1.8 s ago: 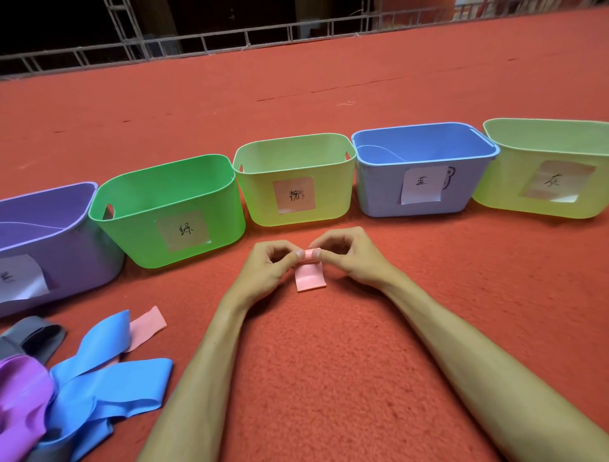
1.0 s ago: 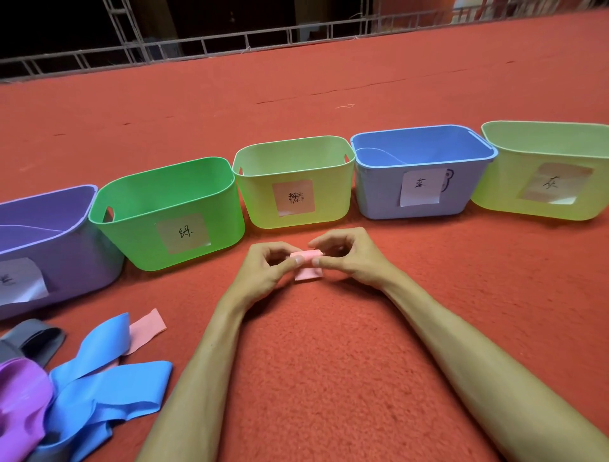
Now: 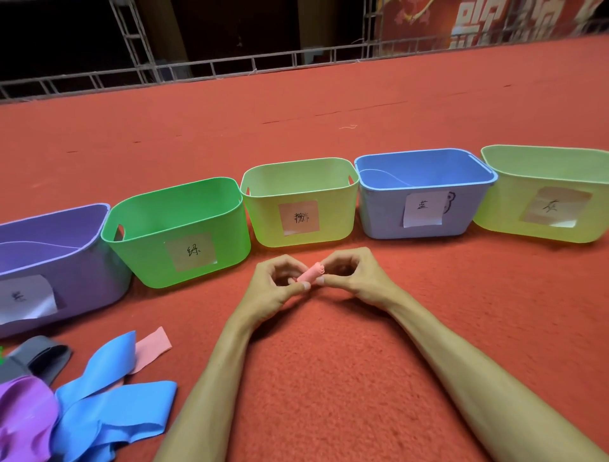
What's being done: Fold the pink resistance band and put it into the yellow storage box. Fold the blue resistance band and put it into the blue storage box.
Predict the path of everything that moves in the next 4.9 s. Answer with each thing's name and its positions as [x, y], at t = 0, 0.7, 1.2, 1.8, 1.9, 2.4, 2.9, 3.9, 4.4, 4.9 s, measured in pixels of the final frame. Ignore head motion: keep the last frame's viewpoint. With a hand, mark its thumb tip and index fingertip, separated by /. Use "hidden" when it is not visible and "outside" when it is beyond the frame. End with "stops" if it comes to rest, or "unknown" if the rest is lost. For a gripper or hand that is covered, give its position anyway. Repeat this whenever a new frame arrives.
pink resistance band: [310, 274] [286, 185] [278, 172] [284, 209] [284, 208] [274, 190] hidden hidden hidden hidden
blue resistance band: [128, 411] [128, 411] [128, 411] [128, 411] [128, 411] [128, 411] [128, 411] [181, 277] [322, 261] [353, 283]
left hand: [310, 290]/[307, 278] [284, 191]/[285, 187] [285, 181]/[272, 176] [274, 200]/[275, 198] [273, 197]/[274, 197] [249, 174]/[242, 168] [103, 354]/[98, 356] [136, 340]/[126, 277] [295, 344]/[301, 323] [324, 266]/[326, 220]
right hand: [318, 280]/[318, 272] [293, 182]/[288, 179] [282, 174]/[283, 171] [293, 206]/[287, 203] [294, 205]/[288, 203] [278, 154]/[282, 155] [171, 376]/[173, 366] [139, 188]/[151, 200] [338, 122]/[306, 156] [371, 231]/[348, 258]

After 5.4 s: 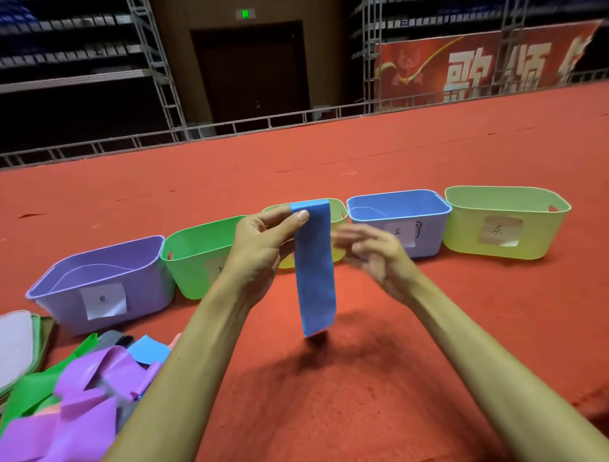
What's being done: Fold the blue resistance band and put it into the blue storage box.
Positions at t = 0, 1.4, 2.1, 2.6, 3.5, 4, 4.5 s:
blue resistance band: [315, 267] hidden [318, 352] [324, 367] [324, 375] stops

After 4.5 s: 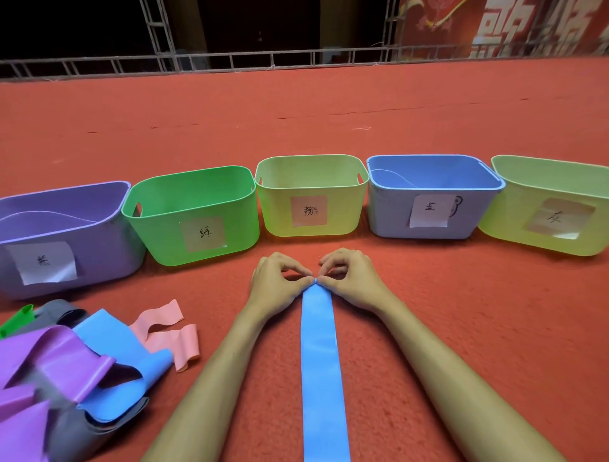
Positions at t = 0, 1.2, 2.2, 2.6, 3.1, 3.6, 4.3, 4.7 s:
blue resistance band: [323, 371] [322, 367] [321, 372] [322, 373] [320, 360] [320, 354] [320, 344] [319, 335]
left hand: [316, 275]/[313, 272] [306, 281]/[306, 277] [308, 290]/[307, 287] [310, 289]/[311, 284] [308, 284]/[307, 279] [307, 287]/[308, 279] [306, 284]/[309, 274] [304, 282]/[309, 276]

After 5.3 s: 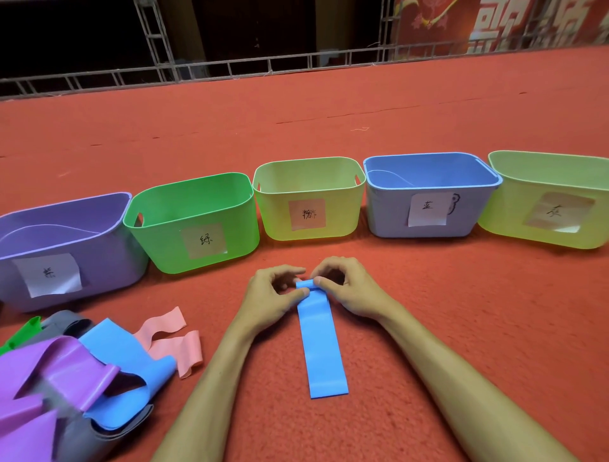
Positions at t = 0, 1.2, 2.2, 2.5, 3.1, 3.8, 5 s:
blue resistance band: [321, 337] [317, 328] [314, 317] [314, 314] [313, 310] [312, 309] [309, 301]
left hand: [307, 292]/[308, 275] [303, 282]/[308, 283] [302, 282]/[307, 276] [304, 278]/[307, 281] [306, 281]/[306, 274] stops

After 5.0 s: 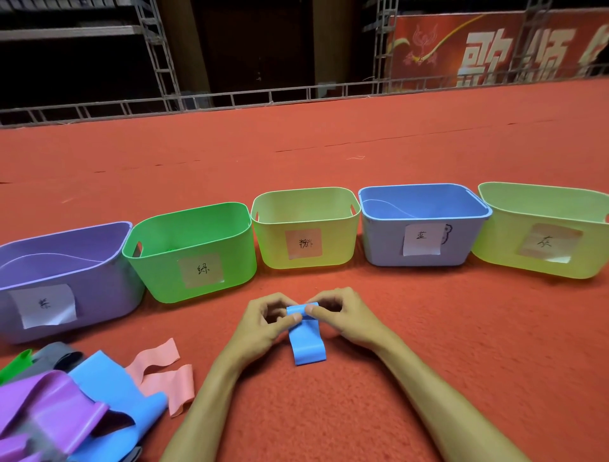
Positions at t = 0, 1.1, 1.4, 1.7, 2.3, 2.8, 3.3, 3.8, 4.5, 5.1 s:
blue resistance band: [305, 332] [305, 325] [306, 323] [303, 322] [303, 316] [305, 314] [302, 310] [305, 308] [298, 314] [383, 183]
left hand: [303, 314]/[302, 311] [302, 315]/[302, 305] [298, 308]/[303, 315] [297, 310]/[302, 309] [294, 307]/[300, 316] [301, 310]/[303, 308] [299, 313]/[302, 312] [304, 316]/[299, 311] [300, 322]/[295, 315] [380, 195]/[380, 184]
right hand: [308, 308]/[303, 310] [311, 307]/[307, 308] [312, 308]/[307, 304] [310, 309]/[307, 304] [312, 308]/[305, 300] [310, 306]/[307, 308] [308, 314]/[305, 302] [309, 311]/[307, 305] [305, 317]/[303, 309] [390, 189]/[391, 182]

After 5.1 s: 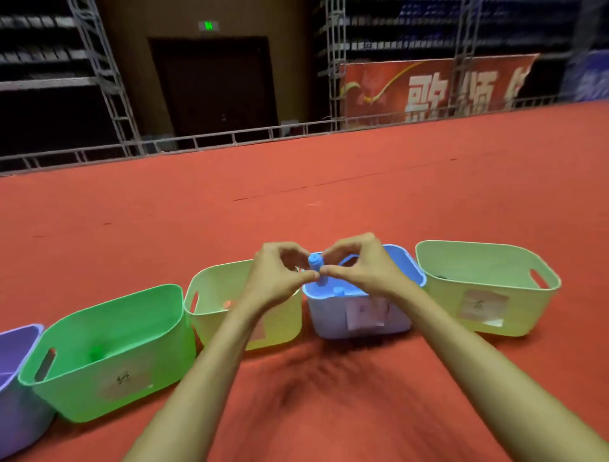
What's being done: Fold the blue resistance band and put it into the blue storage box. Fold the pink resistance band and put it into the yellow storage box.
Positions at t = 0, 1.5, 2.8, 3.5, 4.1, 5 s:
left hand: [315, 279]/[313, 268] [238, 307]/[233, 316] outside outside outside [245, 387]/[244, 393]
right hand: [324, 273]/[325, 265] [246, 294]/[248, 292] [96, 444]/[102, 444] [274, 360]/[263, 349] [264, 400]/[255, 389] [259, 386]/[259, 388]

